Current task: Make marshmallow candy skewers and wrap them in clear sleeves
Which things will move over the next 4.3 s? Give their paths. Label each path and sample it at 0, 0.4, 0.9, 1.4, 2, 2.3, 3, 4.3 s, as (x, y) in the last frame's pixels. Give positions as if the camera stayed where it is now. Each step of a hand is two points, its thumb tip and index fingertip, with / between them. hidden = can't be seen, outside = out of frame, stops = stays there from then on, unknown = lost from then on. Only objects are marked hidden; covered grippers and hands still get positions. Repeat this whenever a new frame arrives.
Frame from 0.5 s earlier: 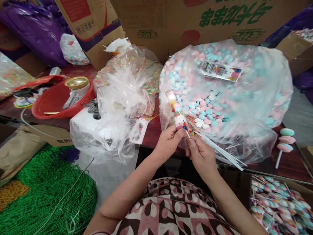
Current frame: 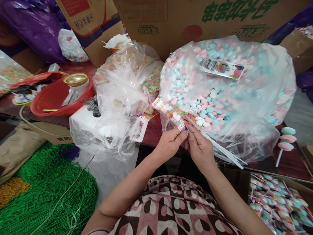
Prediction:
marshmallow skewer in clear sleeve: (173, 116) (171, 116) (168, 116) (201, 133) (148, 119) (147, 119) (151, 119) (138, 119)
gold twist tie: hidden (172, 136) (172, 136) (172, 136) (172, 136) (172, 136) (172, 136) (167, 129)
left hand: (189, 132)/(188, 144) (178, 119)/(183, 118) (181, 123)/(183, 130) (200, 145)/(196, 150) (152, 124)/(154, 131) (151, 125)/(154, 132) (154, 125)/(159, 131) (144, 126)/(147, 132)
right hand: (189, 133)/(182, 123) (187, 137)/(181, 127) (190, 134)/(183, 138) (195, 137)/(196, 129) (175, 137)/(173, 138) (176, 142)/(175, 138) (215, 122)/(213, 124) (174, 129)/(173, 129)

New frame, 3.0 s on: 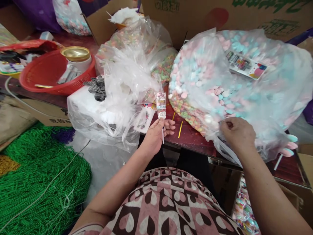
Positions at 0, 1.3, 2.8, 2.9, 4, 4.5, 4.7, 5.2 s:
marshmallow skewer in clear sleeve: (161, 110) (148, 108) (172, 112) (174, 112) (179, 114) (178, 121) (182, 123) (172, 133)
gold twist tie: (180, 130) (173, 122) (165, 122) (167, 123) (176, 126) hidden hidden hidden
left hand: (165, 117)/(168, 123) (154, 116)/(155, 123) (171, 121)/(170, 129) (171, 120)/(172, 130) (178, 126)/(176, 134) (172, 121)/(182, 120) (177, 129)/(183, 141) (164, 121)/(170, 145)
right hand: (223, 121)/(221, 123) (180, 123)/(179, 123) (175, 126)/(172, 127) (177, 126)/(173, 129) (180, 128)/(177, 131) (185, 130)/(183, 133) (189, 120)/(185, 123) (178, 130)/(174, 134)

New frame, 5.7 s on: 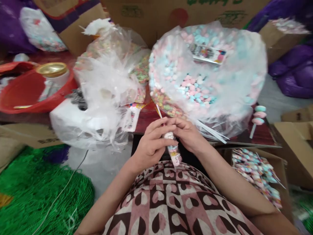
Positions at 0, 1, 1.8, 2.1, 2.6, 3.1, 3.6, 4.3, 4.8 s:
marshmallow skewer in clear sleeve: (172, 145) (246, 161) hidden hidden hidden hidden hidden hidden hidden
clear printed sleeve: hidden hidden (135, 116) (142, 112) (172, 127) (174, 128) (178, 128) (193, 129) (186, 116)
left hand: (166, 142)/(178, 145) (168, 128)/(175, 127) (129, 109)/(130, 110) (142, 111)/(142, 114) (172, 128)/(169, 121) (167, 122)/(164, 129) (175, 125)/(171, 130) (187, 122)/(183, 131) (179, 111)/(171, 122)
right hand: (168, 125)/(169, 128) (255, 151)/(249, 147) (187, 140)/(183, 138) (181, 132)/(178, 133) (178, 119)/(176, 122) (183, 123)/(183, 127) (187, 122)/(188, 127) (206, 121)/(207, 139) (262, 122)/(258, 124)

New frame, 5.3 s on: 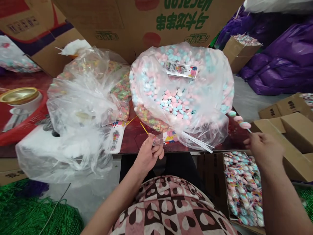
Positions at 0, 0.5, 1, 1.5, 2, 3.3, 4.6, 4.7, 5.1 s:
pink and blue marshmallow skewer: (239, 120) (201, 138) (191, 143) (179, 142) (162, 143) (151, 136) (150, 140) (149, 137) (156, 133)
clear printed sleeve: (162, 138) (161, 138) (164, 142) (156, 139) (141, 135) (147, 133) (147, 136) (146, 134) (155, 129)
left hand: (153, 132)/(156, 143) (150, 132)/(152, 144) (152, 133)/(152, 143) (148, 131)/(152, 132) (151, 131)/(153, 127) (160, 136)/(162, 141) (150, 134)/(154, 132) (152, 136)/(156, 133) (161, 140)/(161, 141)
right hand: (250, 136)/(245, 141) (226, 152)/(224, 154) (219, 157)/(217, 156) (202, 153)/(201, 156) (183, 158)/(180, 156) (170, 157)/(164, 154) (162, 156)/(161, 161) (163, 154)/(161, 159) (163, 155)/(162, 163)

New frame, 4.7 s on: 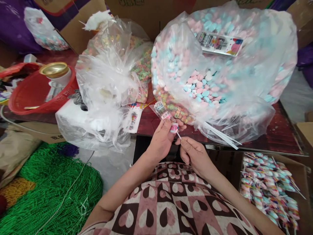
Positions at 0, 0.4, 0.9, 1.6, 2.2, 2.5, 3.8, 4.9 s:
pink and blue marshmallow skewer: (168, 120) (176, 117) (182, 120) (182, 120) (182, 119) (181, 119) (185, 121) (186, 121)
clear printed sleeve: (166, 117) (175, 112) (184, 116) (183, 117) (182, 116) (182, 117) (186, 119) (187, 119)
left hand: (174, 119)/(177, 116) (182, 125)/(181, 126) (183, 132)/(184, 126) (180, 128)/(180, 129) (181, 128)/(181, 127) (179, 132)/(177, 137) (186, 133)/(185, 132) (185, 134)/(184, 125)
right hand: (181, 139)/(177, 144) (181, 141)/(178, 148) (184, 130)/(180, 128) (183, 130)/(180, 128) (184, 131)/(180, 131) (184, 133)/(180, 133) (190, 133)/(187, 130) (187, 137)/(184, 137)

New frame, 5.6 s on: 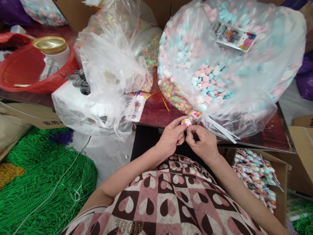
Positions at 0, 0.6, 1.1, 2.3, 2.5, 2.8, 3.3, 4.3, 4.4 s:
pink and blue marshmallow skewer: (193, 116) (191, 113) (190, 113) (185, 96) (189, 97) (196, 98) (190, 101) (171, 103) (172, 105)
clear printed sleeve: (194, 115) (192, 111) (191, 111) (185, 92) (190, 93) (198, 94) (191, 97) (171, 101) (171, 105)
left hand: (189, 123)/(189, 118) (188, 124)/(185, 110) (185, 130)/(185, 111) (182, 117)/(179, 107) (183, 116)/(179, 113) (187, 118)/(182, 113) (188, 119)/(184, 112) (184, 123)/(178, 130) (184, 124)/(179, 130)
right hand: (190, 130)/(187, 131) (193, 127)/(191, 124) (190, 123)/(187, 123) (188, 128)/(185, 130) (177, 130)/(175, 124) (176, 129)/(176, 128) (179, 135)/(177, 134) (187, 125)/(182, 117) (190, 126)/(184, 117)

